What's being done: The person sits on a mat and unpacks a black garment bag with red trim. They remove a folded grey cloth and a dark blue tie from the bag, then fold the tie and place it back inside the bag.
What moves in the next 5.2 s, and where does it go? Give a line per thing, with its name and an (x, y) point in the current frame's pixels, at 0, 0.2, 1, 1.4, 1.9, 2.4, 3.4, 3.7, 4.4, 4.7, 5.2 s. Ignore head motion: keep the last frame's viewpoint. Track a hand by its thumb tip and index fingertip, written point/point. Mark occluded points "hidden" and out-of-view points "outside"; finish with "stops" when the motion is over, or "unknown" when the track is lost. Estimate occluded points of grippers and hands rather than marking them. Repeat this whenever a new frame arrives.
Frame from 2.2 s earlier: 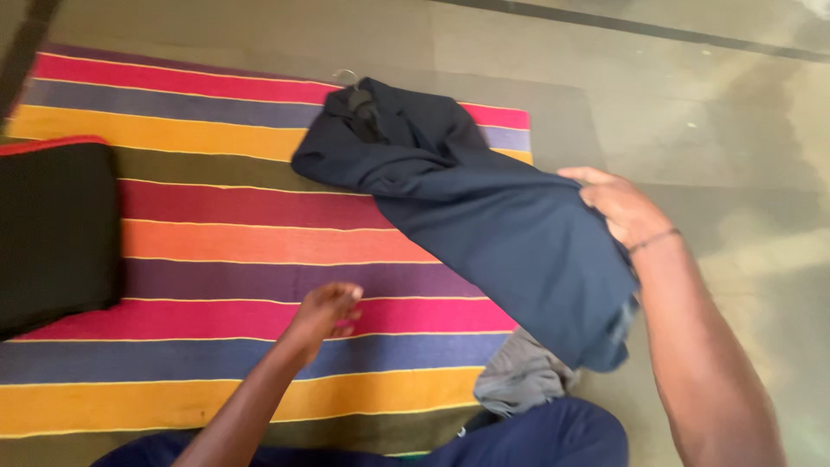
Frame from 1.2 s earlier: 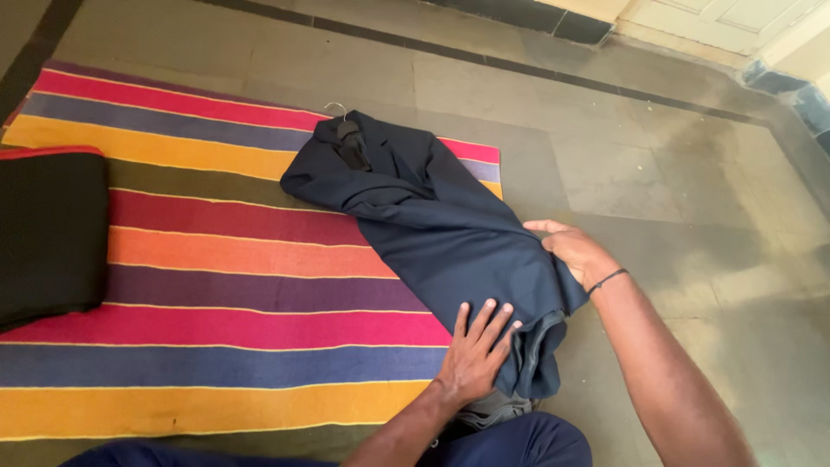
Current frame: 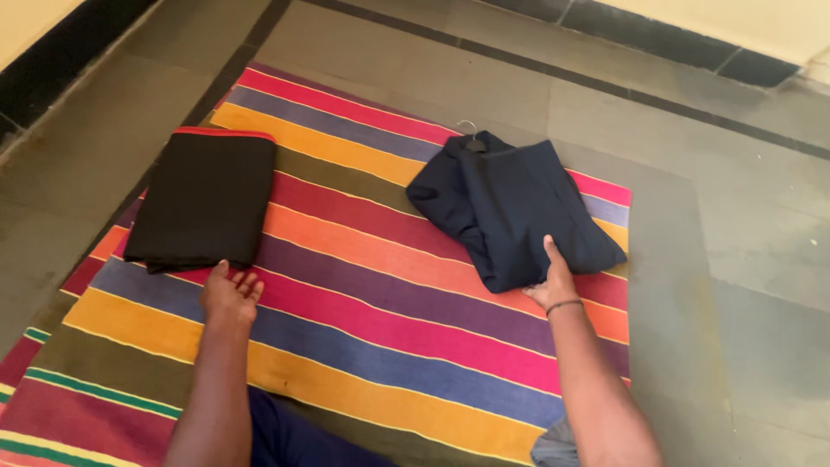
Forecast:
navy suit jacket on a hanger: (515, 208) (508, 200) (563, 223) stops
black garment bag with red trim: (205, 200) (196, 198) (186, 185) (406, 233) (427, 302) (422, 332) (423, 373) (425, 365) (440, 211) (399, 233) (422, 270)
left hand: (225, 265)/(232, 266) (220, 255)/(231, 260) (224, 214)/(219, 215) (340, 265)/(351, 252) (369, 310)/(351, 291) (304, 323)/(311, 328) (364, 334)/(344, 324) (370, 350)/(367, 324) (394, 312)/(393, 302) (396, 334)/(409, 318) (435, 388)/(438, 382)
right hand: (549, 241)/(542, 257) (550, 226)/(557, 224) (515, 317)/(533, 295) (503, 334)/(506, 322) (492, 333)/(491, 328) (514, 340)/(509, 332) (464, 364)/(482, 324) (484, 334)/(479, 317) (543, 13)/(530, 31) (472, 122)/(482, 114) (493, 352)/(494, 328)

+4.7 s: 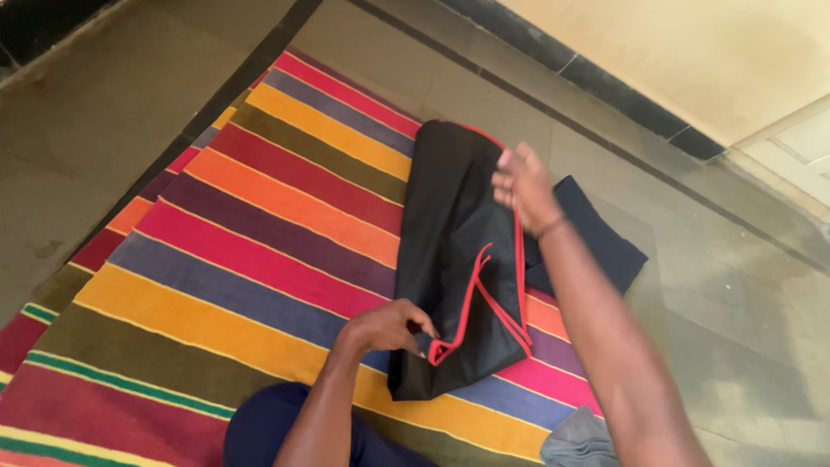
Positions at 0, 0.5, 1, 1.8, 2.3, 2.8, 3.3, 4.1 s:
black garment bag with red trim: (456, 259) (464, 292) (467, 285) (487, 287) (476, 299) (438, 290) (416, 293) (400, 283)
left hand: (418, 358)/(431, 341) (470, 416)/(462, 409) (471, 392)/(450, 386) (453, 344)/(447, 343) (440, 345)/(430, 345) (209, 349)/(173, 366) (297, 273)/(276, 255) (344, 179)/(334, 177)
right hand: (507, 158)/(507, 150) (506, 379)/(501, 354) (516, 359)/(533, 342) (438, 417)/(434, 388) (499, 374)/(507, 368) outside (533, 322)/(531, 321) (492, 215)/(492, 212)

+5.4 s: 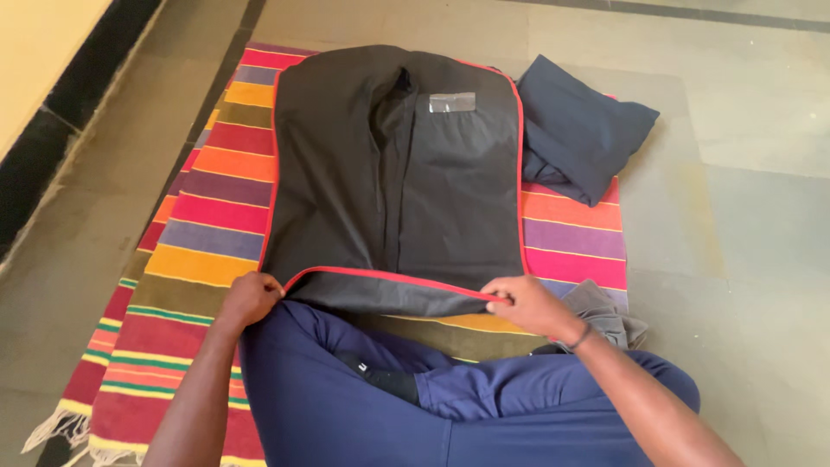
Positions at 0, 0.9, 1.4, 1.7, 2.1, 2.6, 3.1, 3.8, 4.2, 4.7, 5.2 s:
black garment bag with red trim: (396, 182) (379, 225) (379, 225) (379, 218) (376, 218) (376, 218) (370, 216) (363, 219) (368, 217) (368, 217) (374, 215)
left hand: (286, 291)/(280, 286) (335, 316)/(326, 294) (389, 276)/(384, 245) (402, 277)/(381, 261) (388, 273)/(371, 274) (374, 285)/(364, 278) (392, 293)/(379, 281) (380, 312)/(370, 301) (404, 281)/(402, 241) (403, 274)/(392, 242) (390, 258)/(383, 238)
right hand: (490, 309)/(485, 298) (456, 313)/(446, 286) (451, 283)/(459, 251) (498, 254)/(515, 222) (514, 262)/(526, 227) (521, 269)/(527, 232) (493, 249)/(495, 209) (439, 300)/(440, 260) (447, 284)/(452, 242) (419, 245)/(429, 204) (425, 265)/(433, 222)

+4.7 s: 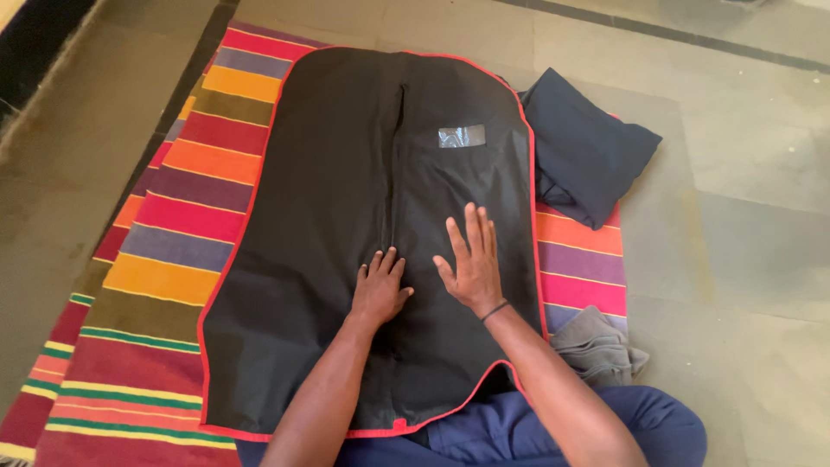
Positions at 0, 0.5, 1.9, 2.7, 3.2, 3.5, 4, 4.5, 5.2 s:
black garment bag with red trim: (386, 240) (390, 232) (399, 226) (390, 235) stops
left hand: (409, 292)/(399, 256) (396, 273)/(390, 252) (392, 264)/(382, 258) (388, 244)/(387, 240) (392, 248)/(389, 243) (398, 263)/(385, 259) (396, 319)/(384, 318) (407, 264)/(392, 260) (405, 218)/(394, 215)
right hand: (432, 265)/(447, 223) (434, 284)/(445, 240) (452, 292)/(457, 255) (447, 297)/(452, 259) (450, 295)/(455, 256) (448, 294)/(453, 255) (450, 297)/(454, 257) (449, 297)/(453, 258) (441, 269)/(444, 231)

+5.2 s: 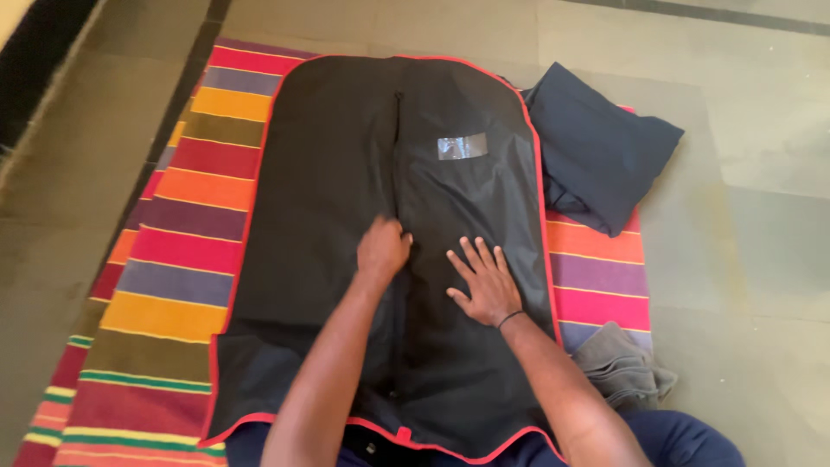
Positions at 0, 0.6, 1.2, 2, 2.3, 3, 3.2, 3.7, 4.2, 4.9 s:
left hand: (409, 237)/(397, 234) (397, 197)/(392, 194) (394, 201)/(392, 197) (396, 209)/(395, 207) (410, 279)/(402, 248) (400, 321)/(391, 307) (404, 315)/(391, 306) (399, 322)/(389, 316) (393, 325)/(390, 319) (408, 356)/(409, 294)
right hand: (450, 290)/(451, 249) (450, 290)/(452, 249) (451, 287)/(453, 246) (453, 290)/(455, 248) (454, 292)/(455, 251) (457, 320)/(470, 278) (455, 326)/(470, 282) (459, 333)/(471, 286) (428, 354)/(437, 304) (400, 325)/(400, 281)

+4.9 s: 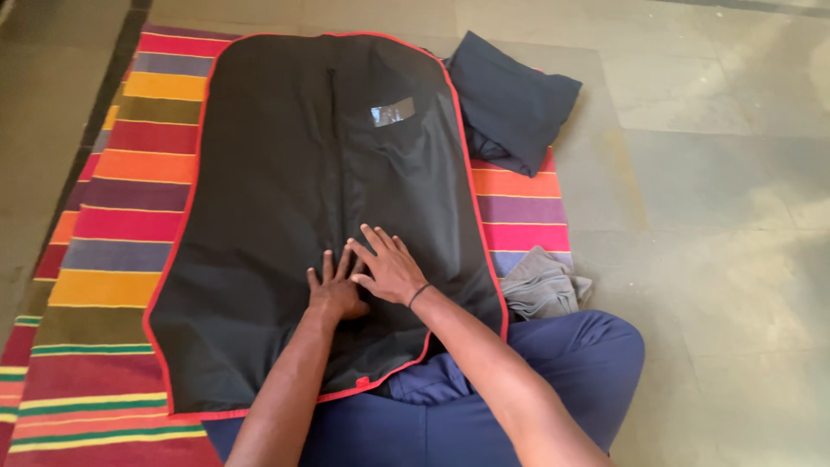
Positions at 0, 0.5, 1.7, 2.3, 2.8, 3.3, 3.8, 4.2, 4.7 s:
folded grey cloth: (543, 284) (543, 284) (543, 284) (543, 284) (543, 284) (552, 293) (481, 234) (378, 261) (389, 256)
left hand: (366, 310)/(363, 254) (364, 304)/(357, 252) (360, 293)/(354, 287) (362, 294)/(355, 285) (367, 293)/(362, 284) (378, 283)/(368, 277) (391, 247)/(398, 247) (345, 227)/(385, 227) (385, 240)/(390, 225)
right hand: (354, 279)/(351, 238) (431, 237)/(450, 202) (386, 287)/(377, 249) (378, 295)/(380, 293) (506, 241)/(521, 183) (552, 295)/(564, 254) (530, 205)/(508, 193) (406, 231)/(396, 222) (410, 235)/(415, 214)

